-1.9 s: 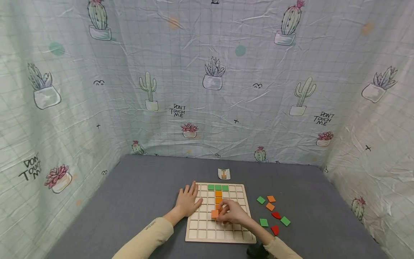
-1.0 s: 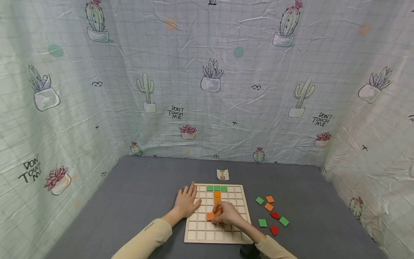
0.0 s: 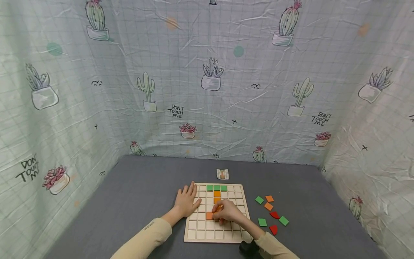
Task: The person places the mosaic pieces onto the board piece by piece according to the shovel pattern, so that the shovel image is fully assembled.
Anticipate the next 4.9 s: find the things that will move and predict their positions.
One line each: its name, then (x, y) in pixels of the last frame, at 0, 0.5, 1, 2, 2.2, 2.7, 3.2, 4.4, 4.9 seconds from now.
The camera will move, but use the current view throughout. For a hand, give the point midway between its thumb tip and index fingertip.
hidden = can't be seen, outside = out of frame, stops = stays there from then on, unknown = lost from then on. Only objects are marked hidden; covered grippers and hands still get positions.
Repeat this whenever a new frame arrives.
right hand: (211, 217) (211, 217) (208, 216) (234, 207) (242, 206) (259, 203) (269, 201) stops

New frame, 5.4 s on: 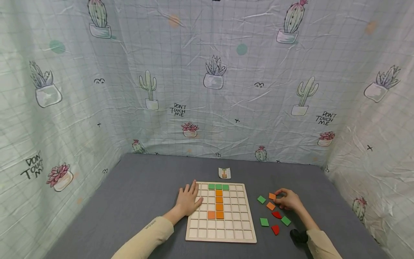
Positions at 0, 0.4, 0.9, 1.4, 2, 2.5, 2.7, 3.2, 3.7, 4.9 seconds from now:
orange square tile: (272, 196) (273, 196) (273, 196) (271, 197) (263, 200) (258, 204) (254, 206) (244, 214) (233, 221) (221, 223)
right hand: (274, 199) (274, 199) (275, 200) (273, 199) (265, 202) (259, 207) (256, 209) (245, 216) (235, 224) (223, 226)

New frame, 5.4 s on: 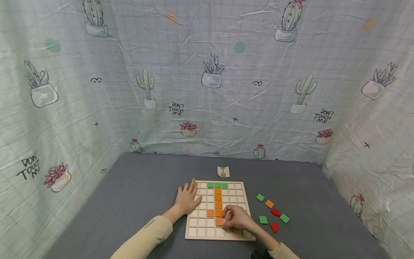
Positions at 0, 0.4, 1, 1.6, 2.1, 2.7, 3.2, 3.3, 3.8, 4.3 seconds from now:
right hand: (221, 225) (221, 225) (221, 225) (225, 220) (238, 214) (255, 209) (266, 207) (268, 207) (272, 207) (272, 205)

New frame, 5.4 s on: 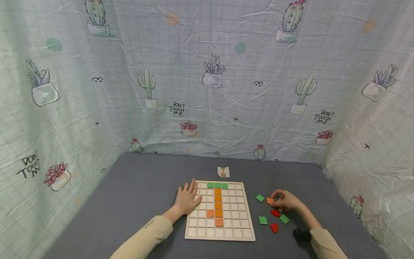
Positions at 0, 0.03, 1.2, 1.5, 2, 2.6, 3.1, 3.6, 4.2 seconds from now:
orange square tile: (270, 201) (270, 201) (270, 201) (271, 201) (271, 202) (270, 202) (266, 203) (258, 207) (243, 213)
right hand: (270, 203) (271, 203) (272, 205) (272, 205) (272, 205) (272, 204) (267, 205) (260, 210) (245, 216)

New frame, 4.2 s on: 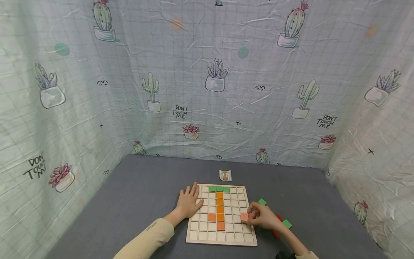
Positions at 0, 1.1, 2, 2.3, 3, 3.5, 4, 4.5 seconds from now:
orange square tile: (245, 217) (229, 218) stops
right hand: (247, 220) (230, 222) (229, 220) (229, 220) (229, 220) (231, 217) (244, 212) (261, 205)

